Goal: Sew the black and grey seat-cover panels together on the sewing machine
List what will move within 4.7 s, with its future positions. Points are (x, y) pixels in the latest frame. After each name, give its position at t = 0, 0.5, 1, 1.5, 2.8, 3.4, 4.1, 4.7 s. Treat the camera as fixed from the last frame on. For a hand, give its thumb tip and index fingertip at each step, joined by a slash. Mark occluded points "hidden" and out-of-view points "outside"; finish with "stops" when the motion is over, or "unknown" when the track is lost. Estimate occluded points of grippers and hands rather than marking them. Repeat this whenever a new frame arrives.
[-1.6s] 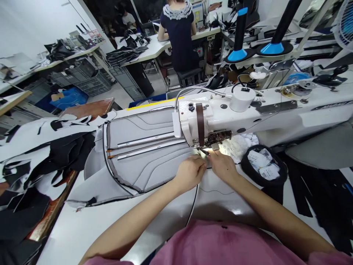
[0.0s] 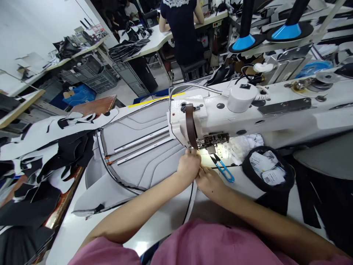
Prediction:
black and grey seat cover: (141, 151) (141, 150) (142, 152) (142, 165) (147, 178) (149, 173) (152, 167) (149, 167)
left hand: (194, 159)/(196, 158) (194, 156)/(195, 156) (195, 158)/(196, 159) (191, 164)/(194, 162) (197, 168)/(199, 156) (200, 182)/(200, 167) (198, 165)/(199, 161) (201, 164)/(194, 154)
right hand: (199, 174)/(197, 173) (199, 171)/(195, 164) (199, 171)/(195, 164) (198, 178)/(194, 170) (198, 195)/(197, 183) (193, 202)/(190, 190) (197, 192)/(196, 186) (200, 188)/(198, 182)

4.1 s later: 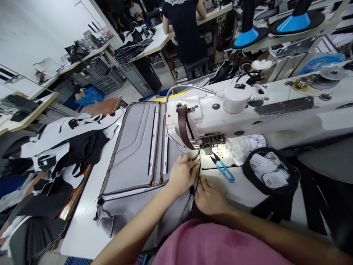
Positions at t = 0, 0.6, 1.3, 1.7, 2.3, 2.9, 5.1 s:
black and grey seat cover: (152, 166) (143, 169) (139, 154) (142, 150) (144, 149) (134, 147) hidden
left hand: (197, 164)/(199, 161) (200, 164)/(193, 154) (195, 188)/(197, 170) (187, 166)/(193, 167) (194, 164)/(195, 154) (193, 155)/(195, 154) unknown
right hand: (196, 191)/(195, 185) (199, 188)/(197, 182) (199, 185)/(194, 180) (196, 177)/(194, 172) (206, 167)/(206, 172) (203, 169)/(202, 174) unknown

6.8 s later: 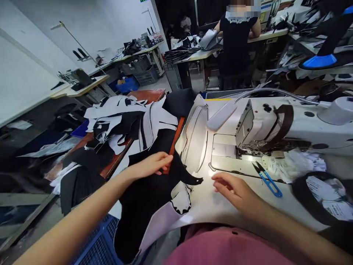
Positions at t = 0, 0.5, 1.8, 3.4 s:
black and grey seat cover: (163, 166) (184, 151) (184, 141) (185, 143)
right hand: (218, 185)/(214, 181) (213, 167)/(216, 169) (210, 159)/(204, 158) (214, 159)/(210, 158)

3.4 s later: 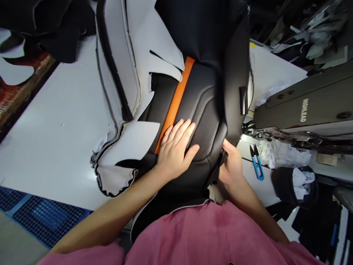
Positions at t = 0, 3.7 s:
black and grey seat cover: (179, 103) (161, 103)
left hand: (199, 148)/(196, 125) (191, 84)/(188, 65)

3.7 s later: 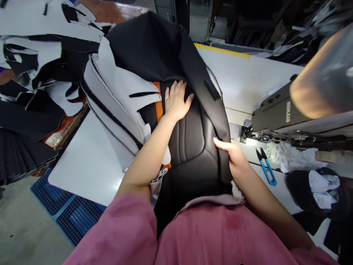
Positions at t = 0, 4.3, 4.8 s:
black and grey seat cover: (168, 118) (165, 138) (155, 153)
left hand: (192, 99)/(188, 84) (212, 163)/(210, 139) (188, 96)/(196, 88)

